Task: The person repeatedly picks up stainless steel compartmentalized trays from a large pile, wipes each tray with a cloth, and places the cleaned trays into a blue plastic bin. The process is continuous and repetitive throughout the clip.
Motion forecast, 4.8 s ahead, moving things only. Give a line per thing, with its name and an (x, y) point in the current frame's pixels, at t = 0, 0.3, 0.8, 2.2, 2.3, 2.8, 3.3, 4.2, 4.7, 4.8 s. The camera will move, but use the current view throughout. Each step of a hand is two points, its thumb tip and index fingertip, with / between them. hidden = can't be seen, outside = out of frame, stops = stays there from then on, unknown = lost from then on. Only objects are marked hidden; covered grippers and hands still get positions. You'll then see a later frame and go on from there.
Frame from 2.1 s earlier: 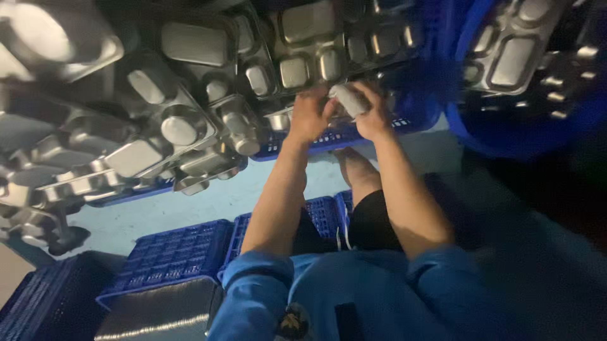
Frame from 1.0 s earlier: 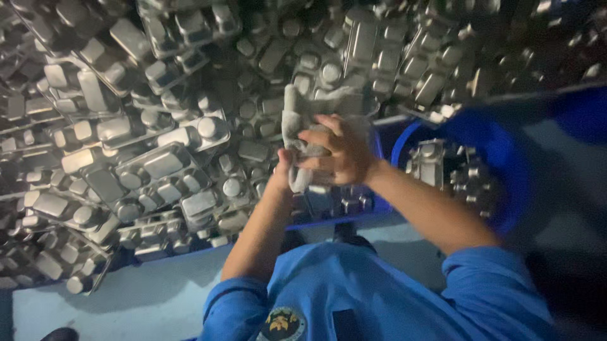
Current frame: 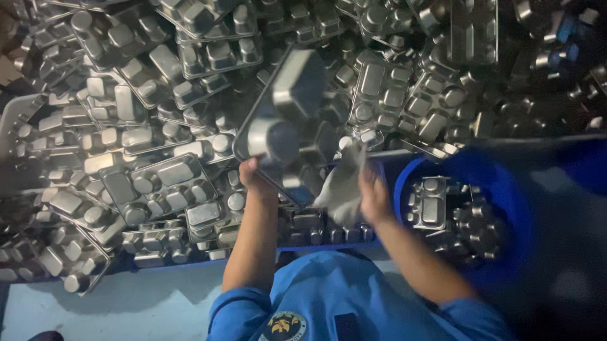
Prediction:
light grey cloth: (343, 185) (355, 135) (399, 136) (386, 171) (330, 219) (380, 180) (453, 118) (393, 107) (315, 157) (320, 192)
steel compartment tray: (289, 128) (318, 134) (313, 131) (326, 126) (312, 115) (380, 106) (371, 128) (355, 143) (341, 129) (333, 133)
left hand: (252, 164)/(270, 126) (287, 180)/(300, 137) (248, 169)/(270, 130) (282, 184)/(293, 137) (286, 171)/(298, 124) (354, 190)/(343, 133) (320, 168)/(329, 151) (333, 178)/(327, 147) (303, 166)/(303, 139) (289, 164)/(292, 144)
right hand: (359, 178)/(357, 158) (344, 152)/(340, 144) (414, 136)/(407, 125) (375, 134)/(367, 124) (337, 157)/(332, 147) (397, 147)/(398, 138) (436, 122)/(439, 113) (380, 114)/(382, 110) (311, 187)/(301, 177) (322, 198)/(314, 192)

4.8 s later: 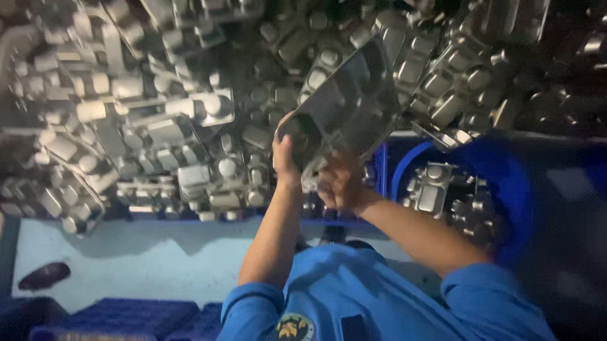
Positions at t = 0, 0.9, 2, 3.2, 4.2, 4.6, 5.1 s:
light grey cloth: (318, 172) (420, 204) outside (317, 257) (314, 205) (325, 196) (355, 166)
steel compartment tray: (341, 109) (364, 121) outside hidden hidden hidden hidden
steel compartment tray: (321, 71) hidden hidden hidden hidden (330, 116) (328, 114)
left hand: (287, 137)/(295, 113) (280, 118)/(302, 108) outside (304, 295)/(317, 282) (313, 181)/(309, 176) (335, 143)/(321, 120) (319, 160)/(306, 143)
right hand: (319, 180)/(311, 172) (445, 230)/(437, 206) outside (329, 281)/(317, 270) (327, 205)/(318, 199) (337, 201)/(329, 195) (366, 171)/(362, 167)

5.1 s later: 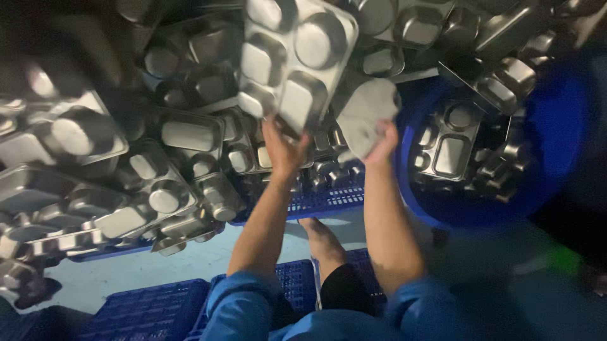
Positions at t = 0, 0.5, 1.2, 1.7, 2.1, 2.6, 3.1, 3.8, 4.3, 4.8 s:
light grey cloth: (368, 116) (368, 162) (386, 327) outside (420, 329) (401, 186) (387, 130) outside (483, 325) outside
steel compartment tray: (294, 59) (334, 172) (371, 241) outside (360, 241) (304, 213) (307, 234) outside outside (337, 340)
left hand: (305, 133)/(275, 112) (319, 210)/(295, 142) (294, 231)/(366, 194) outside (306, 288)/(327, 206) (251, 242)/(278, 211) (253, 288)/(274, 227) outside/(368, 312) outside outside
right hand: (387, 122)/(379, 111) (365, 174)/(366, 173) outside outside (416, 319)/(453, 322) (400, 197)/(404, 165) (373, 151)/(406, 110) outside/(554, 231) (515, 155)/(444, 144) (535, 324)/(471, 274)

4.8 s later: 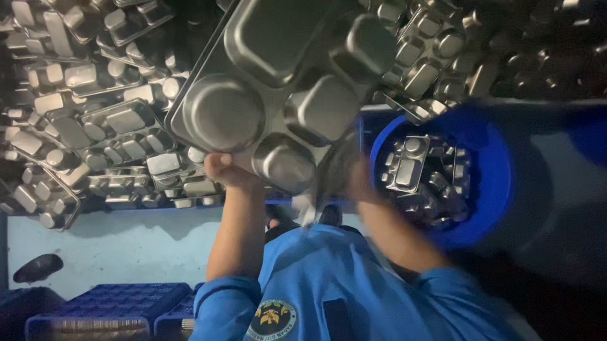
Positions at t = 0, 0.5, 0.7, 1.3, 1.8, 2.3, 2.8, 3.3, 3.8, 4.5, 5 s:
light grey cloth: (322, 185) (312, 174) (430, 65) (393, 104) (369, 130) (308, 120) (308, 165) (320, 133) (353, 132) (327, 112) (317, 145)
steel compartment tray: (285, 81) (266, 74) (311, 105) (338, 107) (314, 87) (303, 93) (321, 95) (315, 100) (311, 120) (318, 135) (324, 134)
left hand: (224, 159)/(236, 115) (238, 145)/(263, 109) (291, 174)/(293, 124) (340, 181)/(373, 158) (276, 142)/(272, 126) (250, 125)/(271, 106) (261, 143)/(266, 114) (256, 144)/(273, 124) (261, 140)/(274, 125) (291, 160)/(293, 131) (301, 160)/(300, 131)
right hand: (372, 143)/(350, 129) (330, 177)/(332, 149) (407, 98)/(395, 82) (386, 116)/(373, 107) (348, 136)/(362, 115) (315, 179)/(315, 135) (307, 162)/(307, 142) (335, 133)/(344, 113) (372, 131)/(369, 98) (327, 145)/(335, 104) (312, 161)/(315, 136)

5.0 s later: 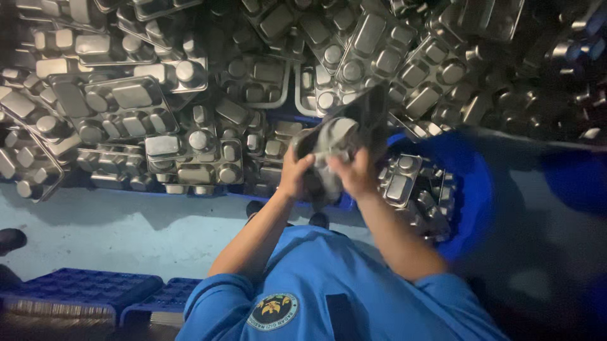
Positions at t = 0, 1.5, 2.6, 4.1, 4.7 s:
light grey cloth: (332, 147) outside outside (342, 179) (340, 157)
steel compartment tray: (340, 137) outside outside hidden hidden
left hand: (314, 159)/(314, 132) (293, 273)/(332, 249) outside (311, 174)/(318, 163) (338, 162)/(338, 158)
right hand: (325, 161)/(331, 138) outside outside (373, 198)/(380, 181) (341, 174)/(342, 179)

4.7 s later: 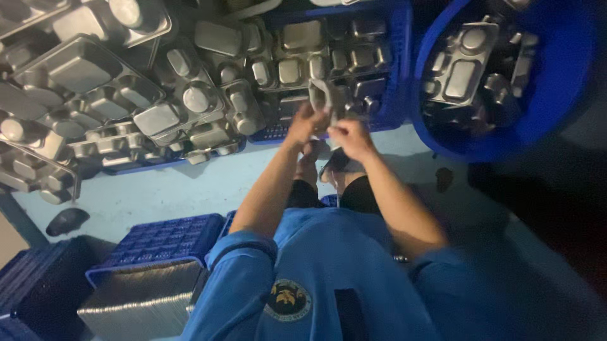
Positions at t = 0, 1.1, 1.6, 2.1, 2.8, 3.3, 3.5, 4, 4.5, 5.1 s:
light grey cloth: (324, 102) (388, 107) (396, 58) (256, 104) (277, 143) (308, 108) (319, 109) (390, 44) (338, 83) (283, 175)
steel compartment tray: hidden outside (340, 42) (293, 83) (225, 69) (248, 71) (213, 83) (265, 129) (286, 148) outside
left hand: (324, 112)/(323, 103) outside (367, 127)/(347, 40) (296, 131)/(314, 74) (211, 128)/(206, 34) (223, 148)/(240, 77) (163, 144)/(192, 75) (176, 192)/(205, 106) (232, 222)/(260, 136) (191, 278)/outside
right hand: (332, 129)/(336, 132) (393, 112)/(390, 108) (360, 104)/(363, 55) (287, 206)/(264, 146) (284, 164)/(284, 112) (291, 146)/(289, 86) (319, 117)/(326, 55) (374, 40)/outside (306, 139)/(332, 42) (335, 85)/(326, 66)

